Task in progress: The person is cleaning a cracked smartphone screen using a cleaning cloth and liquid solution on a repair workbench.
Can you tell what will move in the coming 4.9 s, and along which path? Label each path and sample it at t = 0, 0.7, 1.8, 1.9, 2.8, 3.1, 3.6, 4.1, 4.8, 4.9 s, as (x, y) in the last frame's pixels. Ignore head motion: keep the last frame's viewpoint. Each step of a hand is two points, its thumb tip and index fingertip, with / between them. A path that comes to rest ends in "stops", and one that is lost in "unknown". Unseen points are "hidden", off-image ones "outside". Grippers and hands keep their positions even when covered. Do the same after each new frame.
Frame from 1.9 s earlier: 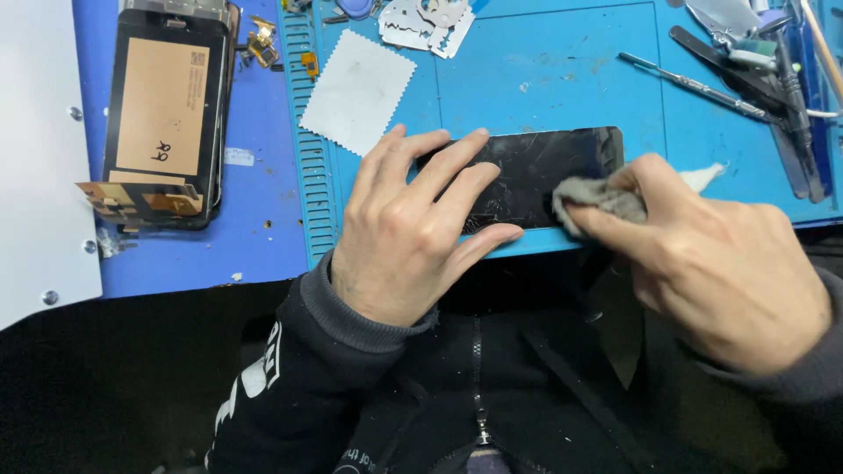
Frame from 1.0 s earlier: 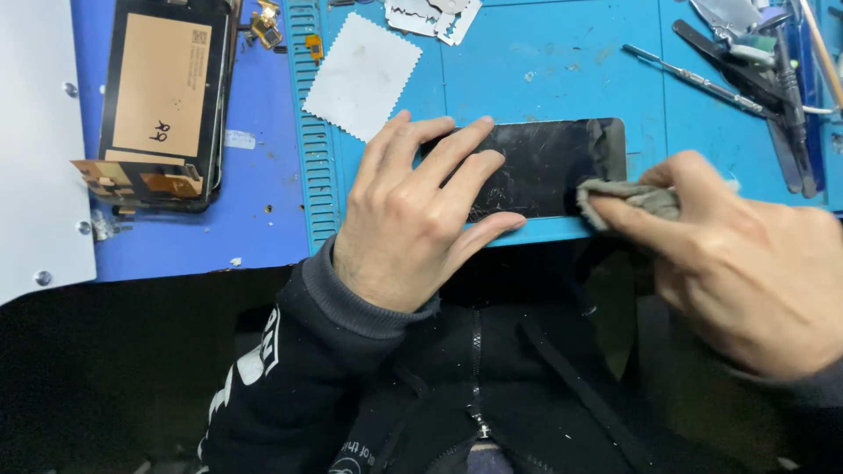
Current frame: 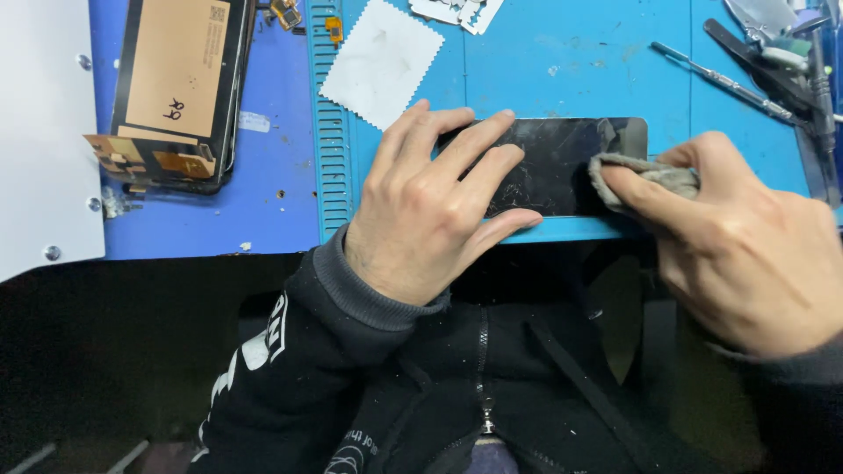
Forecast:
grey cleaning cloth: (647, 176) (603, 202) (610, 183) (641, 157) (624, 170) (616, 148) (622, 168) (555, 214) (594, 176) (595, 137)
left hand: (532, 221)/(510, 151) (525, 222)/(506, 155) (524, 223)/(505, 154) (524, 224)/(505, 155) (523, 228)/(504, 141) (524, 230)/(510, 135) (490, 227)/(472, 117) stops
right hand: (684, 230)/(625, 175) (640, 244)/(581, 199) (644, 227)/(577, 181) (653, 225)/(590, 183) (652, 232)/(597, 185) (639, 211)/(589, 165) (631, 240)/(567, 193) (609, 240)/(546, 200) (622, 243)/(547, 198) (632, 206)/(567, 163)

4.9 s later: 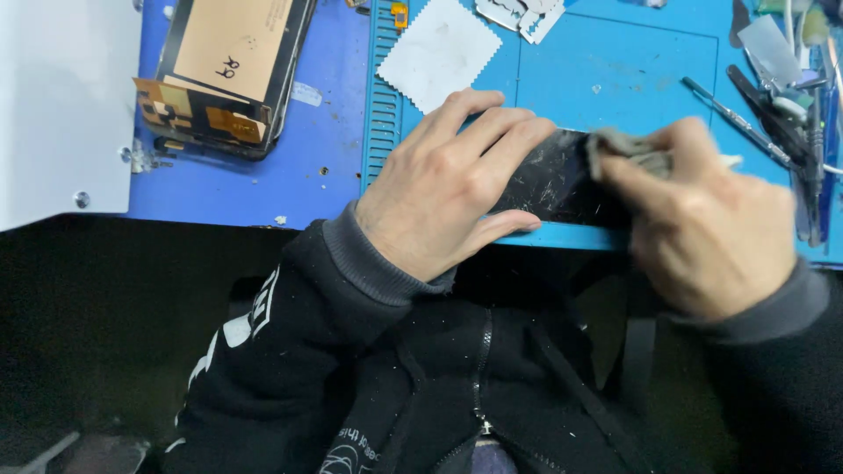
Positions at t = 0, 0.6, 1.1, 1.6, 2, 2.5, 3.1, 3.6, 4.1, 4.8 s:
grey cleaning cloth: (635, 153) (635, 148) (611, 192) (603, 187) (611, 159) (626, 176) (625, 143) (631, 152) (640, 159) (609, 156)
right hand: (661, 220)/(606, 174) (651, 216)/(606, 174) (632, 240)/(573, 194) (631, 222)/(581, 173) (624, 214)/(573, 182) (638, 225)/(579, 187) (648, 211)/(595, 171) (649, 223)/(595, 173) (637, 213)/(586, 174) (642, 209)/(589, 163)

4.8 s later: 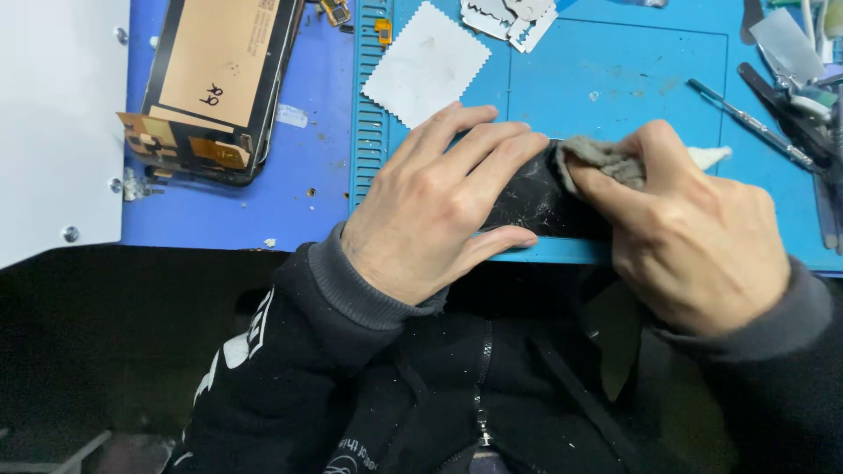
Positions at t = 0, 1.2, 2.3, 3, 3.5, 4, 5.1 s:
grey cleaning cloth: (606, 161) (634, 190) (695, 167) (657, 171) (662, 162) (715, 159) (581, 181)
left hand: (524, 243)/(535, 138) (526, 243)/(535, 136) (529, 231)/(545, 117) (537, 230)/(555, 115) (535, 236)/(551, 124) (534, 223)/(552, 109) (525, 237)/(523, 57)
right hand: (640, 216)/(585, 168) (654, 242)/(592, 181) (687, 234)/(642, 164) (666, 219)/(619, 166) (698, 217)/(652, 165) (709, 229)/(653, 173) (600, 225)/(546, 186)

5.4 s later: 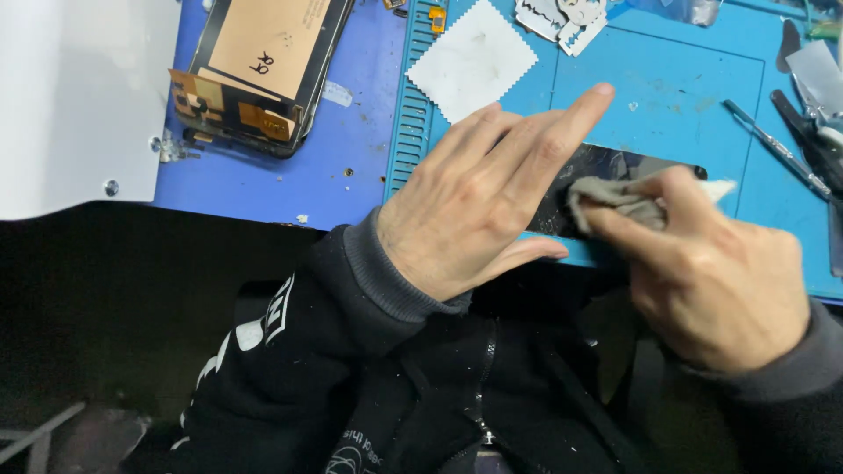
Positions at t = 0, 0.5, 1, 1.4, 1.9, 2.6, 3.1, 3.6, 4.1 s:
grey cleaning cloth: (620, 203) (602, 192) (611, 177) (624, 208) (620, 194) (633, 179) (627, 200) (601, 190) (610, 165)
left hand: (558, 260)/(595, 88) (563, 279)/(577, 95) (560, 257)/(580, 83) (560, 255)/(584, 87) (557, 251)/(582, 87) (563, 255)/(585, 100) (556, 265)/(586, 95) (560, 266)/(589, 99) (552, 265)/(557, 98)
right hand: (632, 246)/(583, 204) (638, 232)/(590, 187) (636, 240)/(584, 187) (636, 243)/(585, 188) (626, 238)/(581, 188) (649, 262)/(593, 198) (633, 246)/(588, 194) (632, 238)/(582, 178) (632, 236)/(586, 180)

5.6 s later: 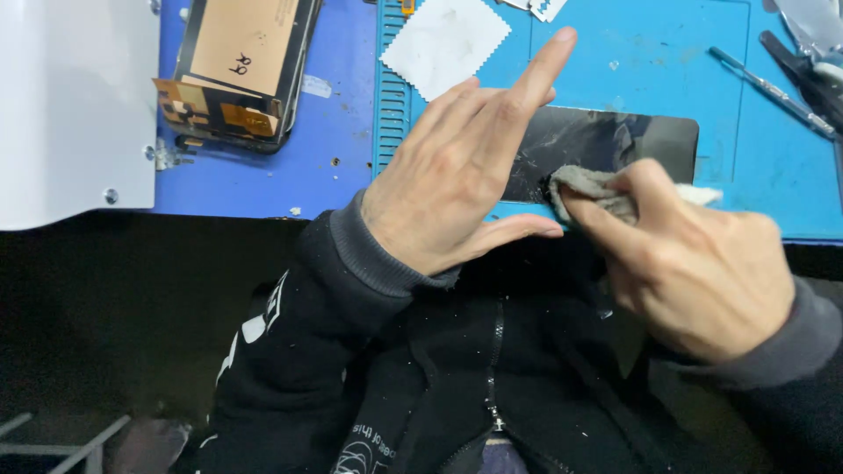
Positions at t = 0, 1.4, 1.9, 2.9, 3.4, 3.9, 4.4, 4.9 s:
grey cleaning cloth: (597, 192) (624, 185) (593, 150) (555, 197) (542, 153) (551, 143) (546, 190) (529, 202)
left hand: (543, 244)/(532, 60) (519, 245)/(552, 83) (522, 253)/(528, 79) (521, 244)/(518, 66) (517, 244)/(520, 75) (522, 248)/(509, 65) (519, 248)/(507, 65) (518, 241)/(508, 70)
right hand: (627, 227)/(581, 179) (642, 230)/(591, 174) (598, 220)/(557, 173) (569, 229)/(534, 184) (566, 203)/(532, 159) (555, 221)/(518, 180) (554, 226)/(512, 190) (558, 234)/(516, 195)

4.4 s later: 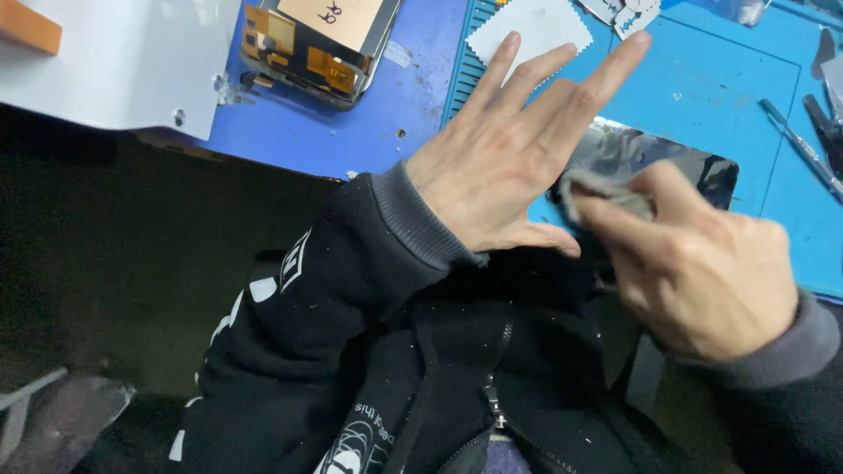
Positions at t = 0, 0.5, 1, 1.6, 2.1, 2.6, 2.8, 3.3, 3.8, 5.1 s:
grey cleaning cloth: (609, 196) (585, 206) (607, 158) (611, 152) (610, 194) (609, 165) (628, 139) (593, 209) (630, 138) (629, 143)
left hand: (562, 251)/(611, 61) (561, 244)/(612, 67) (560, 253)/(613, 70) (559, 253)/(607, 74) (559, 259)/(620, 74) (560, 259)/(620, 73) (561, 263)/(620, 73) (567, 261)/(621, 69) (565, 273)/(622, 70) (567, 272)/(621, 72)
right hand: (607, 233)/(574, 189) (607, 242)/(574, 197) (613, 223)/(588, 175) (619, 210)/(593, 171) (608, 244)/(572, 196) (614, 206)/(583, 160) (605, 210)/(572, 162) (600, 239)/(567, 190) (609, 204)/(586, 157) (630, 199)/(603, 140)

